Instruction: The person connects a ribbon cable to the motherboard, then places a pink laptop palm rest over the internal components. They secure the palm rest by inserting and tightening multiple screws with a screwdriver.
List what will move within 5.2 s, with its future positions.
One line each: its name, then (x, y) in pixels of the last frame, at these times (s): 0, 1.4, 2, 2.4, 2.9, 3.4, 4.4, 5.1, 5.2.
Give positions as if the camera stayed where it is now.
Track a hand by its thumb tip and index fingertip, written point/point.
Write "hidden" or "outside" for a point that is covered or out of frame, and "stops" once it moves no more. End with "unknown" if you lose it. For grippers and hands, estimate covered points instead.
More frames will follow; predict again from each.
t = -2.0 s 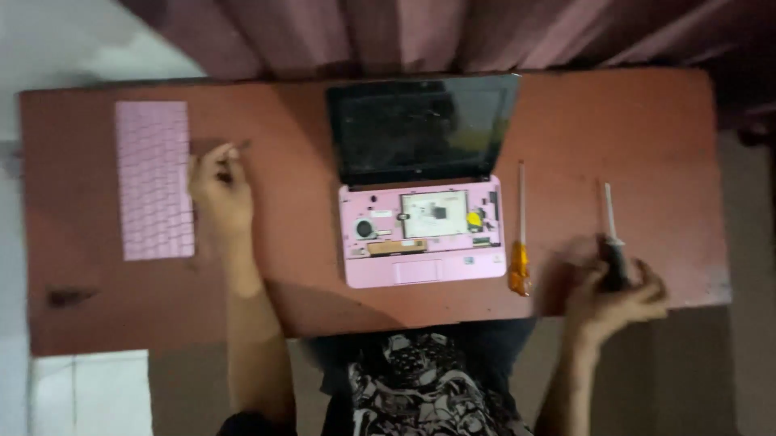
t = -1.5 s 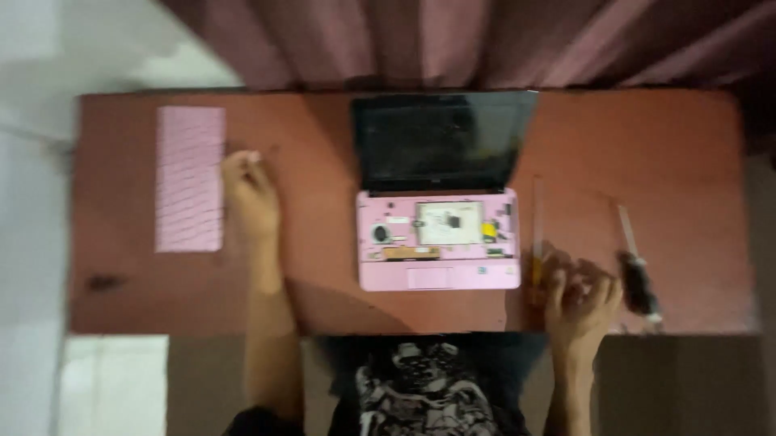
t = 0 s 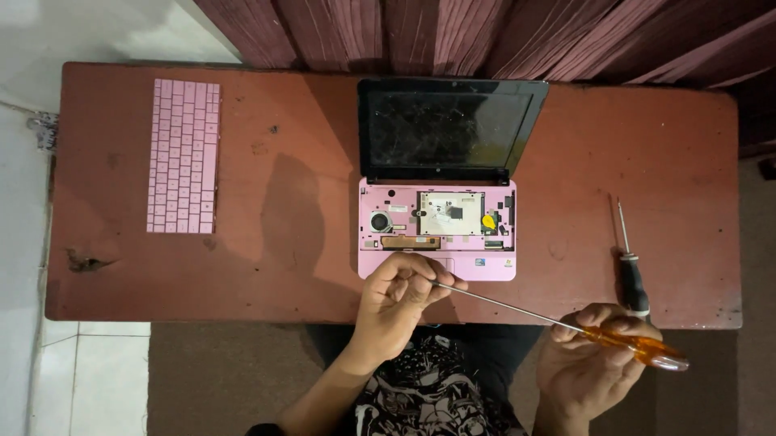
orange-handled screwdriver: (570, 327) (493, 209) (475, 195) (453, 194) (418, 180) (420, 186) (428, 205) (429, 197) (432, 197)
small dark screw: (433, 282) (406, 212) (400, 202) (399, 202) (389, 207) (390, 214) hidden hidden hidden
left hand: (425, 283)/(435, 281) (413, 238)/(412, 216) (406, 238)/(409, 219) (402, 238)/(408, 220) (398, 253)/(405, 232) (398, 267)/(399, 242) (366, 221)/(359, 196) (264, 144)/(265, 130) (263, 141)/(266, 135)
right hand: (629, 345)/(618, 324) (511, 209)/(517, 197) (481, 193)/(487, 181) (437, 192)/(464, 181) (428, 172)/(431, 150) (421, 181)/(430, 165) (435, 193)/(435, 185) (456, 197)/(433, 174) (446, 198)/(448, 170)

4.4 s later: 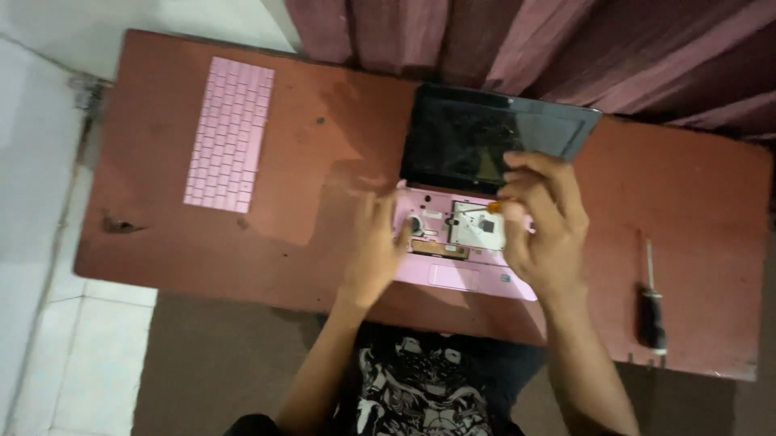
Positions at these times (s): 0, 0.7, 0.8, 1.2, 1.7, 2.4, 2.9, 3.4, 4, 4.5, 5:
orange-handled screwdriver: (487, 208) (484, 202) (486, 202) (484, 192) (486, 190) (490, 188) (566, 255) (582, 268) (581, 283) (550, 246) (469, 207)
small dark screw: hidden hidden hidden hidden hidden hidden (438, 229) (452, 232) (447, 234) (432, 207) hidden
left hand: (405, 219)/(403, 193) (311, 131)/(314, 118) (311, 128)/(315, 122) (308, 129)/(309, 127) (289, 128)/(289, 125) (395, 211)/(394, 205) (433, 228)/(438, 218) (445, 239)/(453, 232) (442, 239)/(450, 233) (425, 236)/(410, 201) (420, 240)/(418, 221)
right hand: (503, 197)/(497, 190) (513, 205)/(495, 180) (501, 205)/(508, 178) (482, 197)/(502, 164) (468, 192)/(504, 175) (473, 188)/(509, 178) (623, 248)/(617, 249) (657, 280)/(642, 273) (646, 299)/(644, 290) (588, 251)/(612, 250) (475, 205)/(498, 192)

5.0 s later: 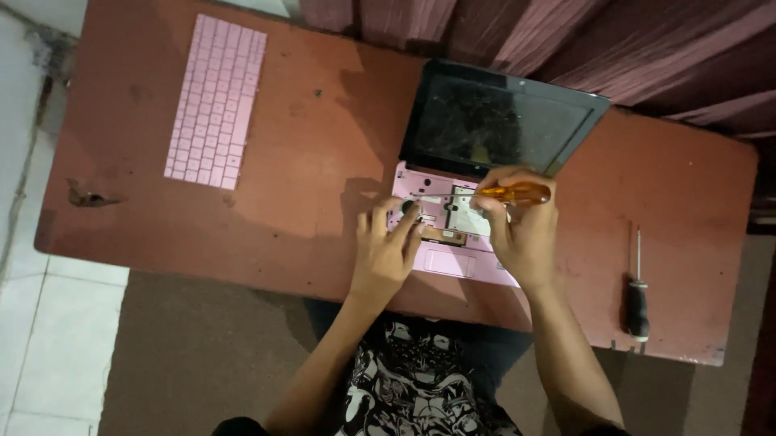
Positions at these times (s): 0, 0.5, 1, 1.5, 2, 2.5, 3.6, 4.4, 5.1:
orange-handled screwdriver: (480, 195) (463, 196) (441, 173) (449, 179) (443, 181) (456, 179) (434, 171) (441, 172) (624, 263)
left hand: (422, 227)/(420, 208) (420, 227)/(421, 207) (315, 145)/(309, 126) (310, 99)/(312, 95) (299, 111)/(303, 112) (297, 121)/(298, 118) (300, 124)/(299, 118) (314, 131)/(312, 128) (450, 227)/(453, 217)
right hand: (487, 194)/(510, 181) (449, 194)/(483, 179) (454, 166)/(447, 146) (450, 174)/(459, 158) (455, 181)/(455, 166) (466, 181)/(467, 163) (423, 189)/(435, 151) (422, 179)/(444, 157) (699, 276)/(767, 296)

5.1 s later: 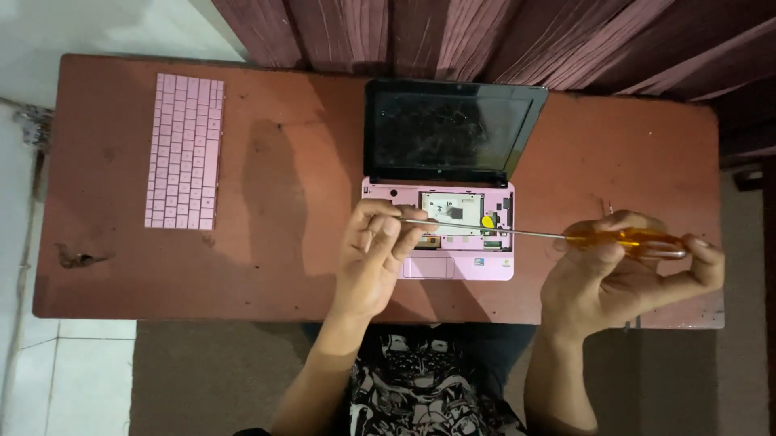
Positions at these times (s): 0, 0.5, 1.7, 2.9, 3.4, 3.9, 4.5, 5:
orange-handled screwdriver: (552, 236) (562, 244) (657, 250) (586, 209) (579, 208) (535, 188) (536, 196) (531, 207)
small dark screw: (401, 219) (406, 225) (542, 207) (500, 201) (499, 202) hidden hidden hidden
left hand: (394, 228)/(395, 219) (403, 236)/(404, 224) (504, 253)/(500, 224) (486, 251)/(494, 221) (487, 250)/(496, 224) (489, 252)/(495, 226) (467, 255)/(480, 233) (277, 134)/(275, 121)
right hand: (615, 238)/(681, 246) (631, 249)/(698, 256) (738, 271)/(734, 255) (598, 205)/(627, 202) (580, 206)/(636, 192) (544, 187)/(568, 166) (529, 196)/(571, 185) (571, 206)/(592, 202)

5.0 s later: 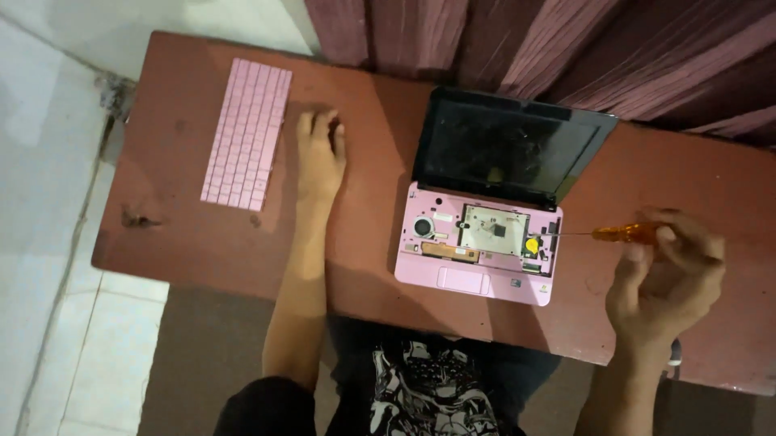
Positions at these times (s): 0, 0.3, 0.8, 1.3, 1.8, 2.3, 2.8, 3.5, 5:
orange-handled screwdriver: (594, 234) (601, 237) (593, 224) (595, 214) (665, 290) (655, 331) (655, 341) (703, 321) (624, 249)
small dark screw: hidden hidden hidden hidden hidden (528, 261) (531, 275) (562, 247) hidden
left hand: (336, 126)/(335, 113) (334, 126)/(331, 121) (326, 128)/(326, 128) (315, 124)/(316, 124) (479, 236)/(487, 229) (519, 264)/(527, 259) (521, 274)/(529, 271) (538, 265)/(536, 225) (533, 273)/(537, 254)
right hand: (640, 239)/(665, 238) (639, 245)/(668, 243) (598, 228)/(635, 210) (591, 217)/(634, 199) (724, 307)/(718, 306) (741, 375)/(726, 345) (742, 382)/(726, 355) (751, 347)/(771, 334) (626, 251)/(697, 245)

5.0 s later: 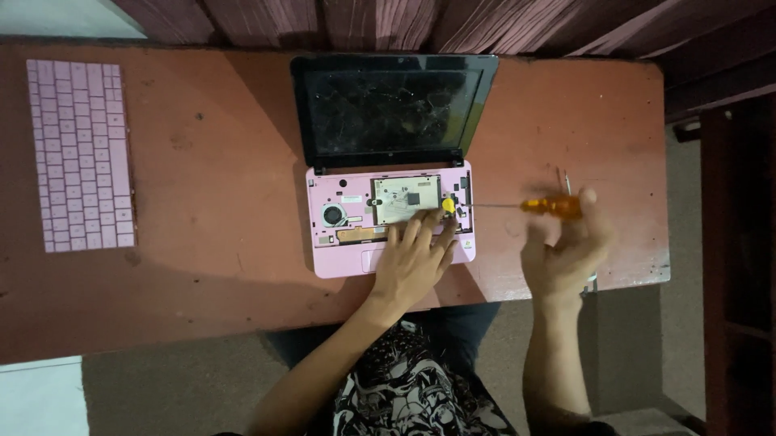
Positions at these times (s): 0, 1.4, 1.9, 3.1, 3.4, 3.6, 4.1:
orange-handled screwdriver: (526, 206) (509, 200) (516, 202) (519, 199) (521, 190) (521, 197) (518, 198)
right hand: (529, 206)/(587, 190) (516, 191)/(538, 178) (533, 201)/(554, 182) (547, 199)/(565, 182) (556, 195)/(576, 178) (543, 189)/(580, 183) (546, 197)/(568, 186)

